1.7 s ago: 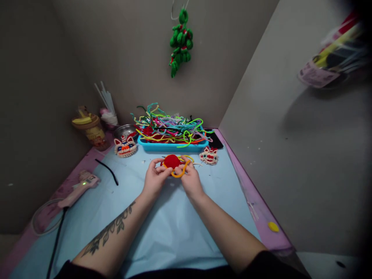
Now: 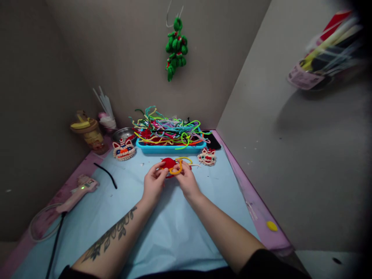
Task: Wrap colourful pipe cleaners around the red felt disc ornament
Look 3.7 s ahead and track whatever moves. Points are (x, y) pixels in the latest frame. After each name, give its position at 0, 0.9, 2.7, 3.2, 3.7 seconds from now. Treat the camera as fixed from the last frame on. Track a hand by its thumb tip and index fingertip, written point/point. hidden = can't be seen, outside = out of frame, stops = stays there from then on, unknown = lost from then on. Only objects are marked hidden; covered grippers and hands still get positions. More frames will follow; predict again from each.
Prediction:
red disc ornament with orange pipe cleaner trim: (169, 164) (167, 163) (181, 160) (180, 160) (180, 157)
right hand: (173, 170)/(174, 168) (173, 168)/(174, 167) (185, 163)/(184, 167) stops

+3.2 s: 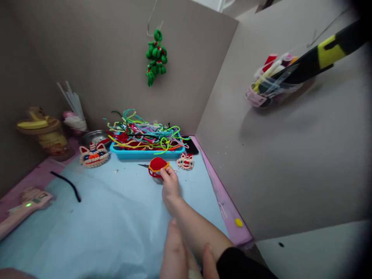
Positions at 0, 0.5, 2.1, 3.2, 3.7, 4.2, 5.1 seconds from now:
red disc ornament with orange pipe cleaner trim: (158, 165) (158, 162) (146, 122) (147, 126) (150, 124) (146, 124) (145, 126)
right hand: (162, 168)/(163, 173) (163, 168)/(163, 170) (150, 128)/(149, 132) (155, 127)/(154, 129) (157, 125)/(157, 127) (152, 128)/(150, 131) (149, 133)/(146, 132)

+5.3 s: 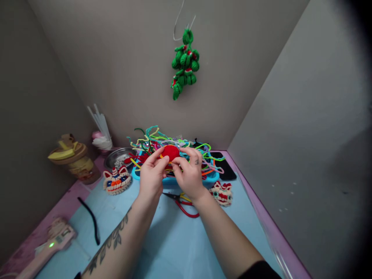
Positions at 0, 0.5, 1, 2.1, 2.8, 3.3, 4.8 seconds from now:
left hand: (169, 156)/(163, 148) (171, 157)/(163, 148) (171, 157)/(162, 148) (174, 158)/(166, 146) (176, 161)/(160, 142) (168, 156)/(155, 143) (174, 159)/(159, 143)
right hand: (175, 163)/(173, 163) (176, 162)/(174, 162) (177, 161)/(175, 162) (179, 159)/(181, 161) (179, 160)/(182, 164) (188, 155)/(187, 151) (183, 161)/(184, 161)

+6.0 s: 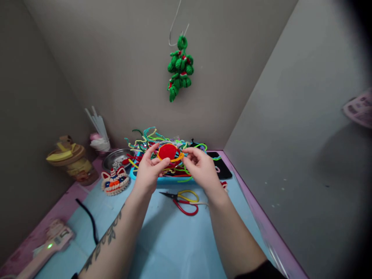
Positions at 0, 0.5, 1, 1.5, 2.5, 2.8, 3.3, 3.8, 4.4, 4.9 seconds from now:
red disc ornament with orange pipe cleaner trim: (168, 153) (169, 153) (173, 157) (169, 154) (170, 153) (170, 154) (169, 153) (158, 148) (163, 150) (162, 151)
left hand: (171, 159)/(159, 145) (173, 160)/(161, 145) (177, 161)/(166, 150) (173, 159)/(162, 149) (174, 159)/(163, 149) (173, 159)/(162, 149) (170, 157)/(160, 147) (163, 157)/(149, 149) (164, 154)/(155, 150) (165, 155)/(154, 151)
right hand: (184, 159)/(181, 154) (188, 156)/(183, 156) (190, 157)/(186, 158) (187, 157)/(184, 156) (182, 155)/(189, 156) (180, 160)/(183, 161) (177, 162)/(177, 162) (161, 166)/(167, 149) (178, 159)/(177, 152) (176, 164)/(168, 160)

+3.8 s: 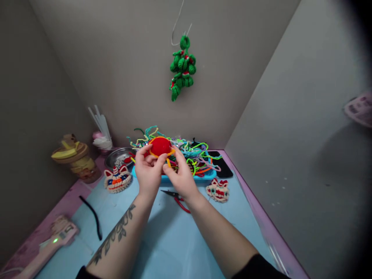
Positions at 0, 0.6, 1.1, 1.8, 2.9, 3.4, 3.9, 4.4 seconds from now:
red disc ornament with orange pipe cleaner trim: (160, 146) (165, 149) (165, 150) (171, 153) (166, 150) stops
left hand: (166, 155)/(152, 147) (166, 152)/(157, 149) (168, 154)/(156, 149) (166, 153)/(163, 155) (164, 152)/(156, 150) (166, 153)/(157, 153) (167, 155)/(159, 153) (165, 153)/(155, 150)
right hand: (164, 164)/(169, 147) (180, 158)/(179, 150) (178, 162)/(170, 158) (176, 162)/(176, 156) (173, 160)/(177, 162) (170, 165)/(166, 159) (171, 166)/(165, 165) (172, 169)/(172, 165)

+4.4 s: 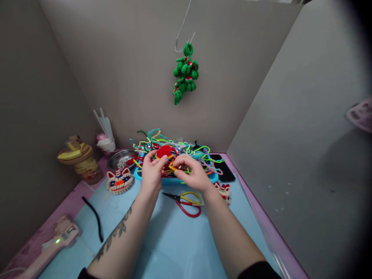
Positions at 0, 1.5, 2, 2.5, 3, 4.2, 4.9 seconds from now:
red disc ornament with orange pipe cleaner trim: (166, 153) (173, 156) (177, 157) (174, 154) (176, 156) stops
left hand: (168, 156)/(157, 152) (176, 161)/(169, 151) (178, 162)/(173, 153) (176, 159)/(168, 151) (179, 162)/(172, 152) (175, 162)/(166, 147) (177, 159)/(166, 149)
right hand: (175, 172)/(174, 168) (178, 158)/(177, 161) (181, 160)/(182, 163) (178, 159)/(180, 157) (184, 155)/(178, 159) (188, 155)/(186, 152) (184, 156)/(184, 160)

